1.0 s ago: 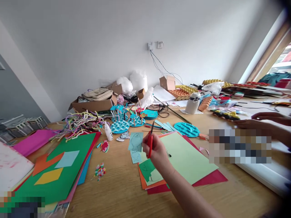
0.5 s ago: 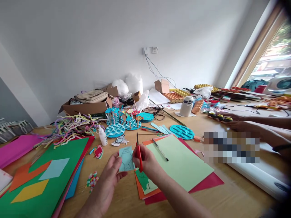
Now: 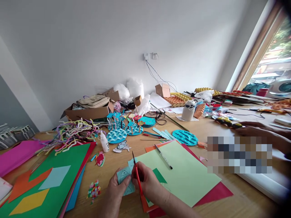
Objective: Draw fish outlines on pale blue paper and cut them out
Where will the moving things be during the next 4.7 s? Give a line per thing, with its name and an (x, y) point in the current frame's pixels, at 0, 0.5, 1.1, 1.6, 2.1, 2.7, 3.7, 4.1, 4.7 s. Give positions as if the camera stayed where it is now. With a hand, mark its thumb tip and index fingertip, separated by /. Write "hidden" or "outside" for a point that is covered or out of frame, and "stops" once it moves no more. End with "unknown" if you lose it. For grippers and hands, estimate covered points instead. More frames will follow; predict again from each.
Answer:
red-handled scissors: (137, 173) (136, 176) (133, 176) (136, 174) (140, 169) (137, 159) (140, 164) (138, 164) (135, 176)
pale blue paper with fish outline: (126, 180) (122, 182) (123, 185) (124, 180) (126, 173) (123, 159) (124, 163) (124, 165) (114, 162)
left hand: (132, 175)/(131, 173) (130, 176)/(127, 177) (124, 172)/(121, 176) (114, 166)/(119, 168) (131, 171)/(131, 168) (126, 159)/(126, 153) (132, 162)/(131, 161) (131, 163)/(129, 162) (122, 157)/(121, 157)
right hand: (134, 180)/(135, 177) (132, 185)/(135, 179) (136, 189)/(134, 181) (134, 184)/(135, 178) (132, 179)/(136, 173) (130, 168)/(133, 160) (129, 170)/(134, 166) (127, 174)/(134, 167) (127, 173)/(132, 182)

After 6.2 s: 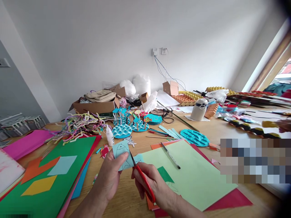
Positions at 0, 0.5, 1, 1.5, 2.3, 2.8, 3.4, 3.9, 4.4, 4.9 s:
right hand: (132, 167)/(134, 182) (132, 168)/(136, 181) (132, 168)/(139, 182) (131, 169)/(135, 181) (131, 170)/(138, 182) stops

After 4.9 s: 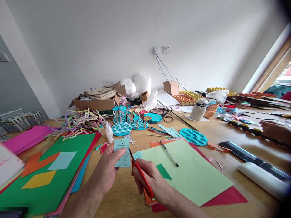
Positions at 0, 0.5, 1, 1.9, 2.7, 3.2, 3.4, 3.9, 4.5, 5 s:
left hand: (128, 148)/(127, 149) (131, 150)/(126, 153) (130, 150)/(128, 149) (131, 150)/(127, 151) (130, 151)/(127, 153) stops

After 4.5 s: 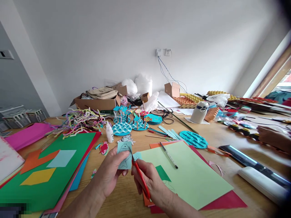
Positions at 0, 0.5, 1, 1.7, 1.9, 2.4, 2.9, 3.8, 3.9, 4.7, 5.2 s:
left hand: (131, 151)/(128, 155) (131, 151)/(128, 154) (129, 148)/(128, 148) (130, 149)/(130, 144) (130, 149)/(129, 145) (129, 148)/(129, 148) stops

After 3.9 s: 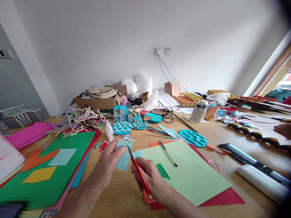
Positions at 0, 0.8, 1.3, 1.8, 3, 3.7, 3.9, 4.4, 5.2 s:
red-handled scissors: (138, 168) (137, 169) (137, 168) (137, 168) (137, 169) (138, 168) (138, 168) (140, 167) (142, 137)
pale blue paper with fish outline: (123, 156) (123, 157) (123, 156) (124, 158) (124, 158) (125, 159) (125, 159) (120, 162) (121, 160)
left hand: (128, 146)/(126, 149) (130, 146)/(128, 148) (128, 145)/(127, 147) (129, 145)/(128, 147) (129, 146)/(129, 147) (131, 147)/(131, 147) (130, 146)/(130, 147) (129, 149)/(126, 154) (131, 154)/(130, 151)
right hand: (132, 164)/(138, 176) (130, 164)/(138, 176) (130, 164)/(138, 176) (130, 164)/(137, 176) (129, 164)/(138, 176) (130, 164)/(138, 176) (130, 163)/(138, 175) (132, 163)/(136, 175) (133, 148)/(137, 144)

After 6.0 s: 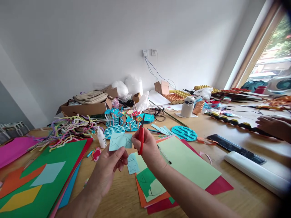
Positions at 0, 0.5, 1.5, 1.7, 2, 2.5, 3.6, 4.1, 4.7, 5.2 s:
red-handled scissors: (141, 134) (140, 151) (131, 171) (131, 171) (131, 170) (131, 170) (131, 170) (133, 169) (129, 174) (131, 173)
pale blue paper with fish outline: (121, 142) (109, 147) (109, 149) (108, 150) (109, 149) (108, 150) (108, 150) (109, 153) (103, 165) (106, 164)
left hand: (126, 147)/(124, 153) (120, 146)/(120, 149) (119, 148)/(121, 148) (119, 148)/(120, 149) (120, 148)/(121, 149) (119, 148)/(121, 148) (120, 148)/(121, 147) (103, 143)/(110, 141) (112, 155)/(114, 157) (116, 153)/(114, 155)
right hand: (132, 139)/(136, 138) (130, 150)/(136, 159) (126, 169)/(133, 177) (127, 169)/(133, 177) (127, 169)/(133, 177) (126, 169)/(135, 176) (126, 168)/(136, 175) (127, 167)/(137, 174) (125, 174)/(135, 180) (127, 175)/(135, 181)

